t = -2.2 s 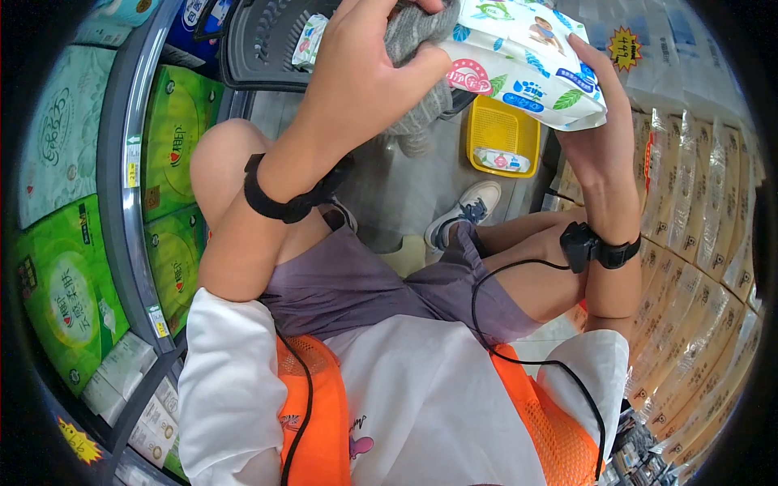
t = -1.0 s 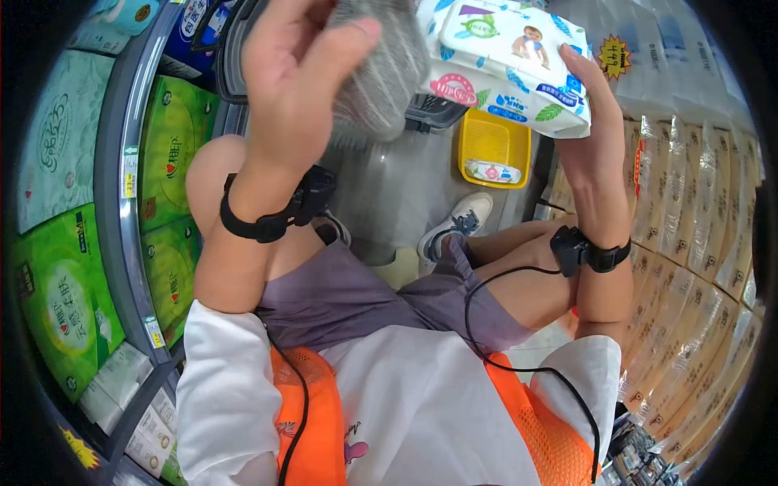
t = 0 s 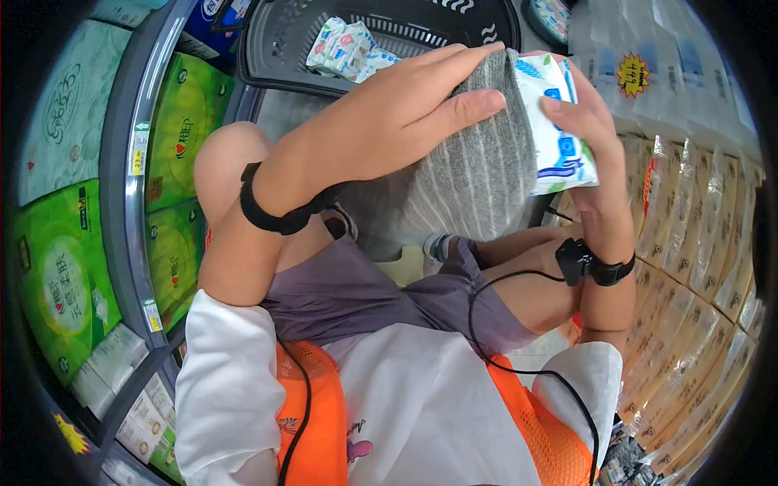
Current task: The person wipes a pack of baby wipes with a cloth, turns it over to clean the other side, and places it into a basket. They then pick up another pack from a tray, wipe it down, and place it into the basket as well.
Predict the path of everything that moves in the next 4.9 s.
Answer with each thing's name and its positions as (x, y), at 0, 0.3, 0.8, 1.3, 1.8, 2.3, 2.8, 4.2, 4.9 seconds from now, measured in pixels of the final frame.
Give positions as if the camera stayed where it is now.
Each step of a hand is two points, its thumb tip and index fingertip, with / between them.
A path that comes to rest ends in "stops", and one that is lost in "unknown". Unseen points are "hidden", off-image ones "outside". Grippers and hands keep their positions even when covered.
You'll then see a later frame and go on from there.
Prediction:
grey striped cloth: (474, 164) (448, 131) (449, 229) (457, 218) (489, 255) (492, 252) (481, 234) (559, 110) outside
leaf-print baby wipes pack: (553, 122) (556, 94) (463, 37) (366, 50) stops
leaf-print baby wipes pack: (507, 178) (507, 178) (507, 178) (507, 178) (507, 178) (507, 178) (520, 182) (679, 147) (609, 39)
left hand: (494, 104)/(500, 59) (445, 72)/(443, 54) (436, 221)/(434, 209) (421, 219)/(439, 206) (446, 243)/(495, 245) (460, 239)/(493, 244) (462, 216)/(489, 218) (535, 36)/(570, 58) outside
right hand: (549, 97)/(527, 62) (631, 74)/(603, 44) (477, 16)/(484, 7) (373, 37)/(369, 34) (570, 51)/(566, 52) (499, 152)/(498, 136) (484, 169)/(485, 169) (658, 114)/(657, 85) (550, 66)/(524, 46)

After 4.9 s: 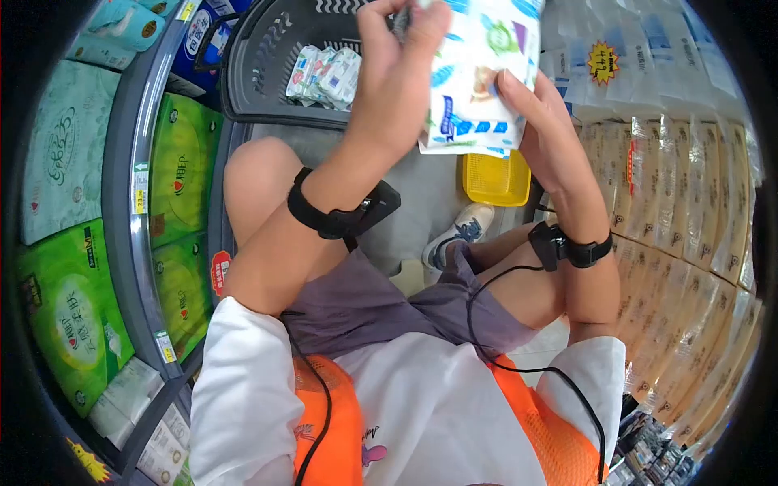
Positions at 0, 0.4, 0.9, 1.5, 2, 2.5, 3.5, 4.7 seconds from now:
grey striped cloth: (402, 22) (368, 21) (415, 36) (415, 45) (462, 53) (497, 81) (505, 71) (492, 58)
leaf-print baby wipes pack: (480, 73) (482, 80) (502, 98) (505, 101) (523, 87) (557, 77) (567, 68) (552, 78)
left hand: (436, 9)/(438, 6) outside (461, 22)/outside (460, 34)/outside (490, 63)/(485, 5) (512, 122)/(530, 65) (523, 127)/(528, 54) (517, 110)/(511, 28)
right hand: (502, 76)/(480, 59) (505, 73)/(480, 63) (519, 84)/(500, 72) (521, 83)/(500, 73) (545, 65)/(506, 56) (578, 54)/(539, 41) (596, 49)/(550, 29) (580, 54)/(532, 36)

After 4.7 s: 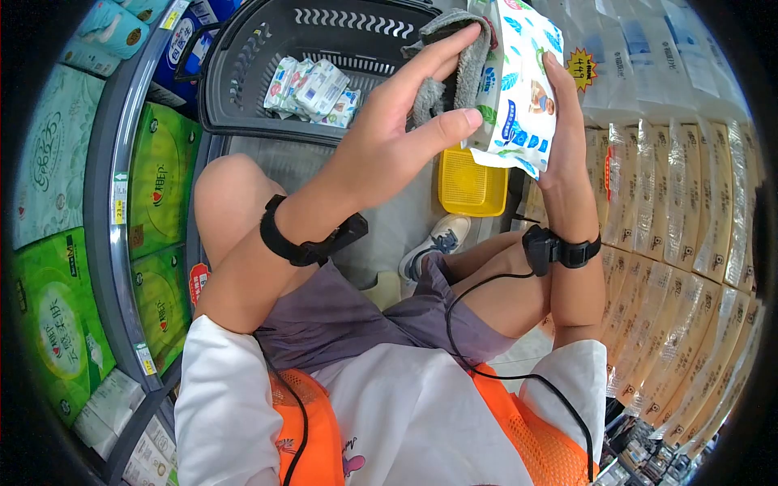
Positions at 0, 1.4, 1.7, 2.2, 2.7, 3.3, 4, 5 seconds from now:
grey striped cloth: (455, 67) (412, 67) (406, 68) (393, 60) (428, 76) (438, 77) (445, 81) (455, 78)
leaf-print baby wipes pack: (518, 85) (482, 99) (481, 101) (475, 101) (483, 111) (483, 113) (473, 112) (485, 115)
left hand: (478, 119)/(475, 36) (454, 83)/(436, 8) (457, 84)/(440, 4) (431, 57)/(426, 10) (438, 86)/(464, 50) (441, 97)/(468, 56) (416, 85)/(474, 33) (438, 83)/(486, 36)
right hand: (550, 59)/(501, 44) (496, 76)/(477, 69) (494, 75)/(474, 70) (490, 77)/(469, 70) (476, 89)/(477, 72) (469, 94)/(480, 77) (455, 103)/(471, 87) (497, 83)/(484, 68)

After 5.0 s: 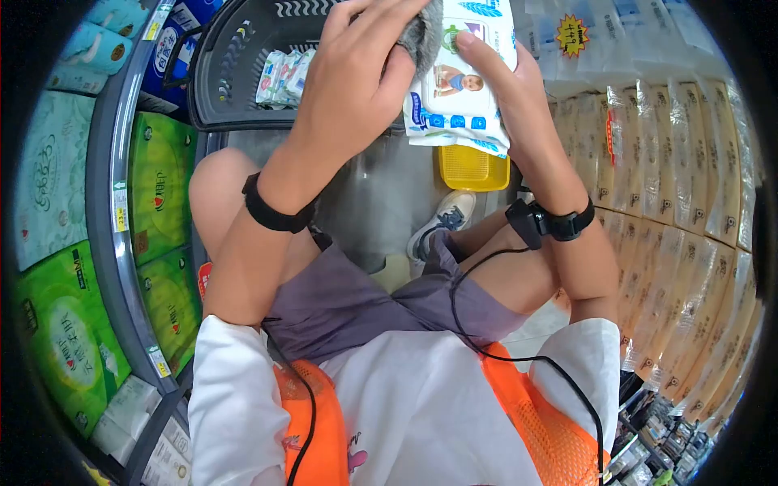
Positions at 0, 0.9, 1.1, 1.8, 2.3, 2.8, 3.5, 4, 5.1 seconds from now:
grey striped cloth: (421, 39) (575, 175) (548, 157) (495, 190) (427, 136) (437, 139) (358, 61) (354, 71) (389, 75)
leaf-print baby wipes pack: (462, 75) (627, 96) (608, 76) (549, 62) (480, 61) (531, 76) (520, 73) (479, 103) (450, 202)
left hand: (405, 46)/outside (579, 172)/(585, 87) (562, 156)/(548, 88) (501, 154)/(512, 121) (433, 124)/(437, 89) (454, 141)/(440, 82) (373, 67)/(362, 10) (388, 93)/(382, 9) (442, 145)/(461, 78)
right hand: (469, 40)/(457, 30) (717, 154)/(685, 92) (715, 151)/(682, 87) (691, 125)/(665, 63) (507, 32)/(505, 14) (547, 57)/(515, 42) (586, 66)/(510, 20) (551, 68)/(463, 30) (458, 100)/(418, 97)

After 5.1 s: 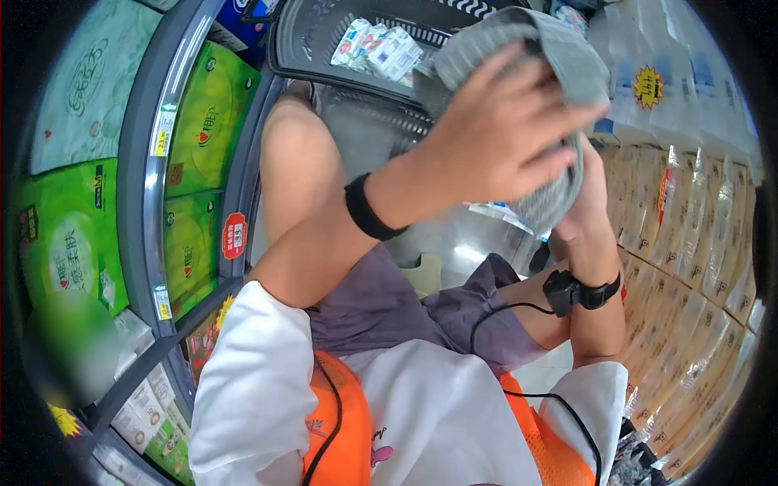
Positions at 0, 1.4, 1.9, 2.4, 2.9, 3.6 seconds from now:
grey striped cloth: (535, 79) (528, 61) (549, 99) (534, 102) (541, 77) (580, 94)
leaf-print baby wipes pack: (511, 214) (356, 41) stops
left hand: (563, 161)/(601, 110) (514, 69)/outside (534, 89)/(576, 21) (540, 96)/(578, 22) (537, 135)/(591, 79) (555, 154)/(601, 115)
right hand: (571, 123)/(536, 107) (543, 6)/outside (578, 66)/(557, 57) (559, 97)/(539, 67) (550, 125)/(564, 97) (564, 145)/(572, 145)

